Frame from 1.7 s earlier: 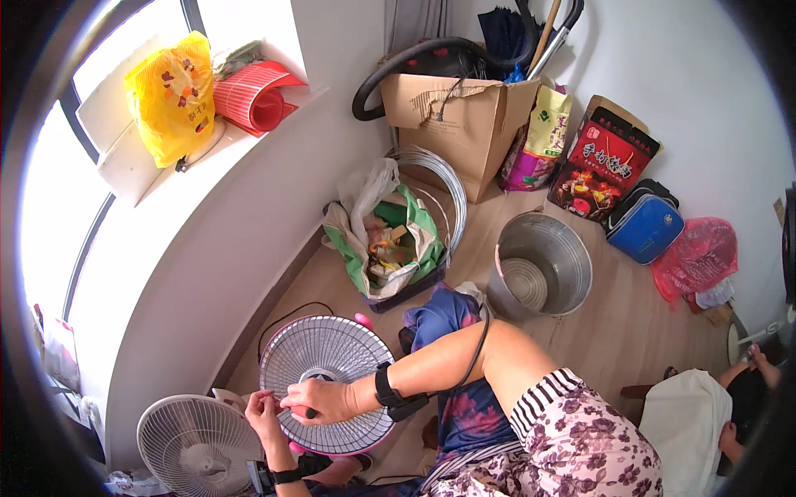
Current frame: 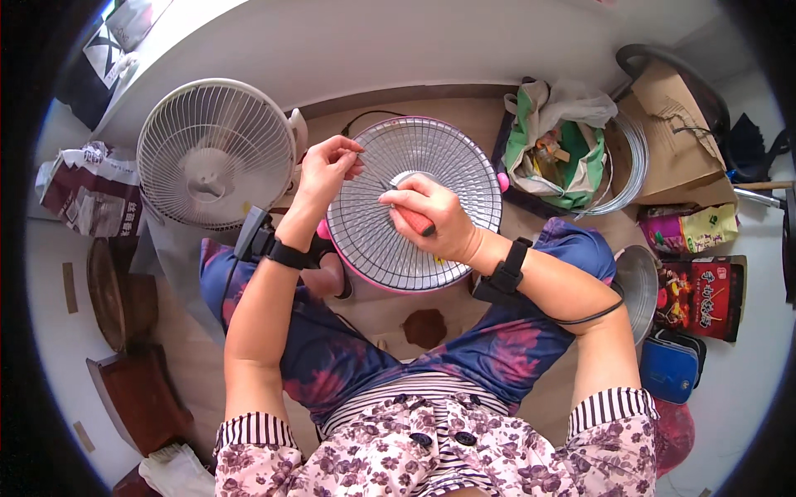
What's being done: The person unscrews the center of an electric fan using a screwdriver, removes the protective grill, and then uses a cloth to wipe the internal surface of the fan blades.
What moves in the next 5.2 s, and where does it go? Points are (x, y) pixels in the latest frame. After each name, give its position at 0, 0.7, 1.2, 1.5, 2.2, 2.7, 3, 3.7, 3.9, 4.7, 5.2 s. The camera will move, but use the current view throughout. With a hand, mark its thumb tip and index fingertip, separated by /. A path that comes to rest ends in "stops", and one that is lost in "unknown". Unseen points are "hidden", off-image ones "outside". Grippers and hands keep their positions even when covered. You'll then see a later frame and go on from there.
red and black screwdriver: (403, 209) (402, 206) (409, 185) (428, 119) (439, 111) (441, 116) (439, 116) (434, 120) (431, 119) (431, 116) (438, 109)
left hand: (352, 150)/(360, 148) (350, 148)/(360, 141) (352, 132)/(359, 127) (375, 96)/(381, 96) (391, 106)/(398, 108) (393, 109)/(396, 107) (388, 111)/(394, 110) (392, 111)/(395, 112) (392, 113)/(394, 109) (394, 108)/(391, 105) (384, 117)/(390, 111)
right hand: (399, 211)/(387, 197) (398, 205)/(386, 192) (402, 182)/(392, 168) (418, 124)/(412, 114) (439, 97)/(432, 98) (441, 101)/(435, 104) (437, 102)/(430, 105) (431, 107)/(427, 111) (426, 107)/(422, 109) (425, 103)/(422, 106) (434, 96)/(430, 101)

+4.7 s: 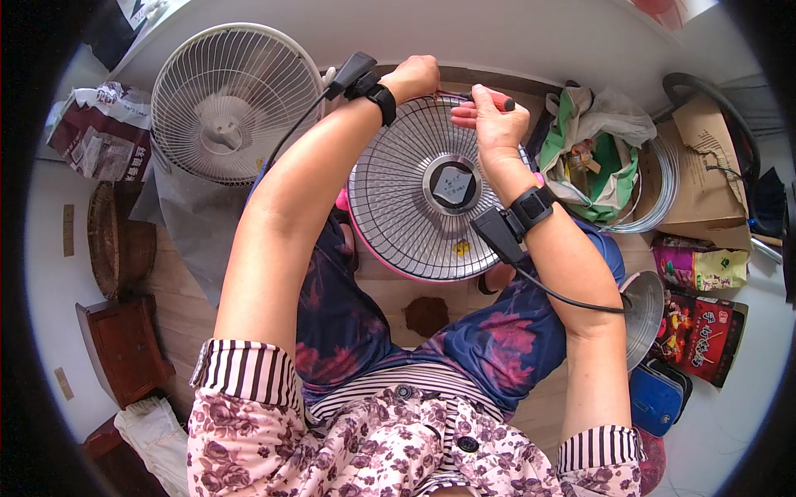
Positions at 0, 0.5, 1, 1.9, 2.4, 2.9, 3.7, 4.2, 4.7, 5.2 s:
red and black screwdriver: (479, 99) (489, 93) (499, 91) (498, 96) (530, 102) (542, 113) (546, 119) (547, 122) (589, 104) (593, 108)
left hand: (437, 84)/(434, 81) (425, 91)/(432, 86) (426, 92)/(431, 87) (419, 79)/(422, 78) (406, 87)/(407, 84) (402, 82)/(402, 83) (396, 91)/(396, 94) (397, 90)/(398, 91) (395, 89)/(392, 90) (409, 88)/(408, 88)
right hand: (476, 84)/(471, 87) (487, 79)/(481, 83) (501, 75)/(493, 81) (501, 76)/(495, 88) (533, 86)/(523, 90) (530, 93)/(524, 99) (535, 101)/(529, 109) (533, 99)/(526, 107) (592, 85)/(581, 89) (596, 90)/(584, 96)

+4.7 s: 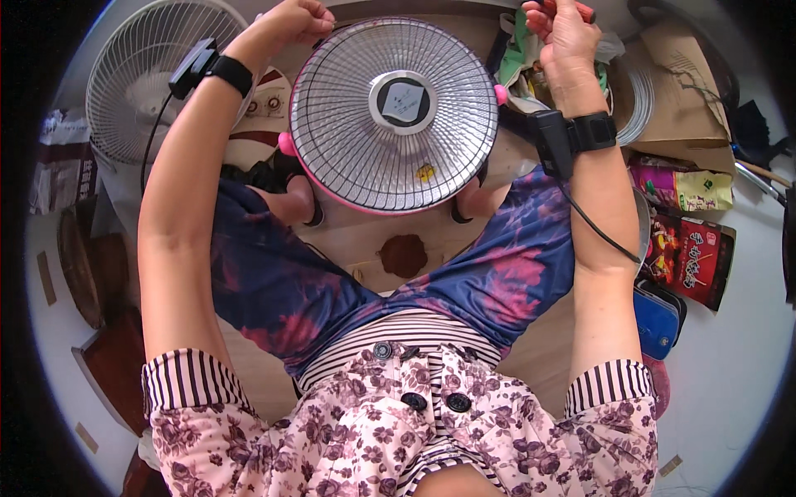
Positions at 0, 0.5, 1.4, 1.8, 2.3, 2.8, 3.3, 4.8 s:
red and black screwdriver: (552, 5) (558, 9) (476, 4) (472, 12) (466, 14) (435, 23) (422, 41) (414, 41)
left hand: (328, 20)/(326, 21) (344, 16)/(343, 16) (370, 10)/(367, 10) (372, 17)/(362, 15) (373, 20)/(364, 16) (373, 19)/(365, 13) (368, 21)/(363, 12) (376, 26)/(357, 18)
right hand: outside outside outside outside/(464, 6) outside/(459, 9) (432, 17)/(427, 19) (418, 35)/(413, 31) (413, 35)/(410, 32)

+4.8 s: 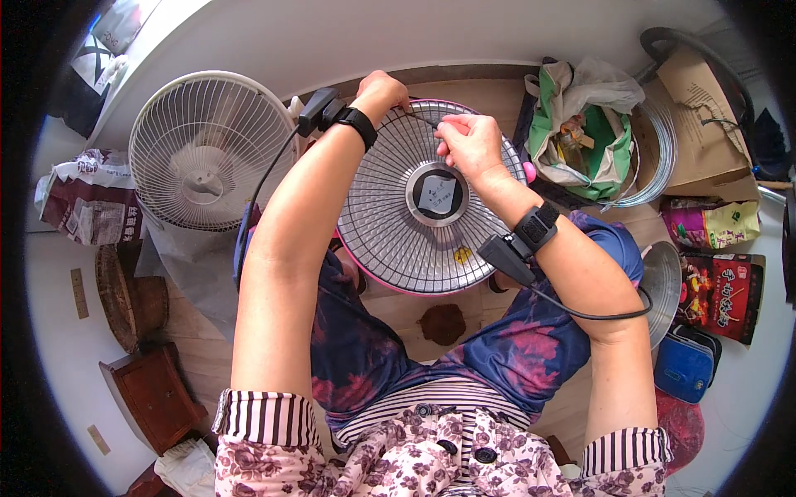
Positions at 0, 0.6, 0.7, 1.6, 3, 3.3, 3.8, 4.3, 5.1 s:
left hand: (408, 107)/(390, 97) (406, 104)/(389, 96) (408, 105)/(390, 97) (388, 100)/(387, 101) (391, 91)/(396, 92) (394, 90)/(394, 92) (388, 102)/(397, 108) (392, 109)/(397, 111) (404, 114)/(398, 110)

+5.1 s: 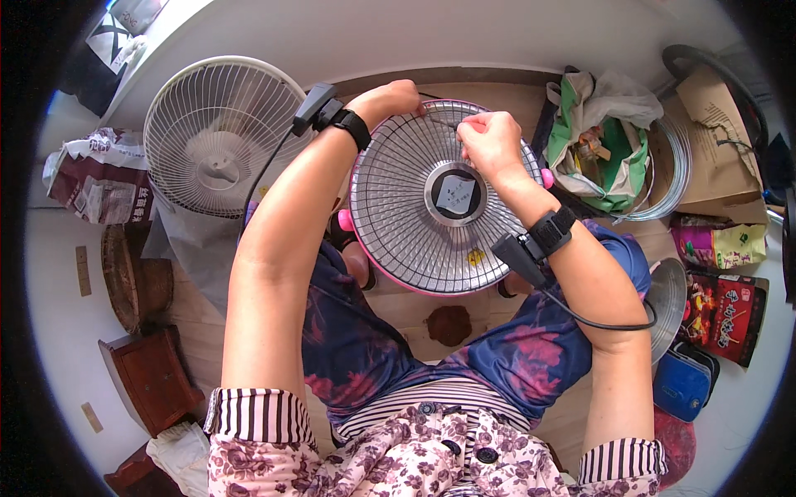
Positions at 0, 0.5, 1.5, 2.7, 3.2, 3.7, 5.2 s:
left hand: (427, 113)/(421, 108) (410, 106)/(427, 113) (412, 105)/(427, 110) (410, 103)/(425, 106) (406, 90)/(418, 92) (417, 98)/(428, 99) (419, 97)/(430, 95)

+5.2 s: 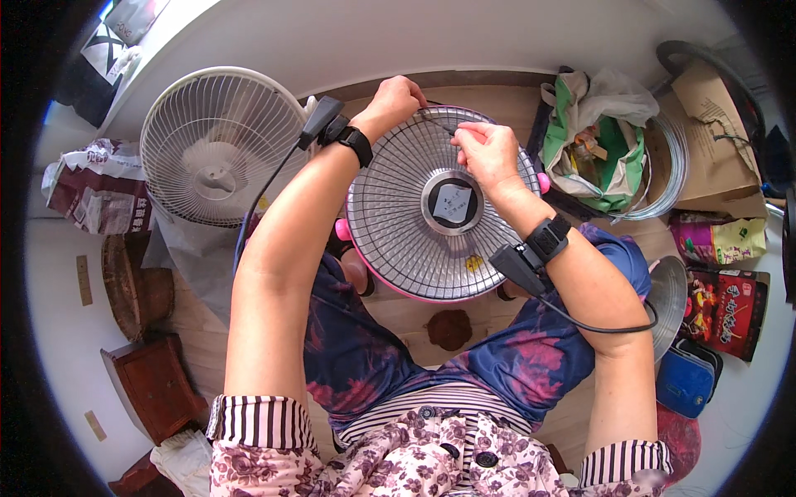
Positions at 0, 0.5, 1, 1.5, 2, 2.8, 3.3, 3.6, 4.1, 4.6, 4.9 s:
red and black screwdriver: (459, 134) (456, 134) (448, 131) (457, 135) (461, 134) (503, 123) (531, 109) (507, 136) (498, 142) (490, 155) (487, 154)
left hand: (412, 103)/(423, 101) (415, 107)/(418, 101) (409, 105)/(404, 99) (419, 108)/(411, 97) (426, 106)/(416, 101) (386, 100)/(383, 94) (380, 90)/(373, 102) (387, 135)/(381, 170) (374, 170)/(367, 153) (377, 185)/(366, 155) (374, 185)/(368, 154)
right hand: (459, 130)/(457, 124) (456, 129)/(452, 126) (445, 126)/(442, 139) (456, 129)/(455, 124) (458, 129)/(456, 123) (501, 126)/(500, 115) (545, 103)/(530, 97) (489, 141)/(492, 153) (500, 183)/(501, 170) (510, 192)/(499, 182) (499, 189)/(489, 176)

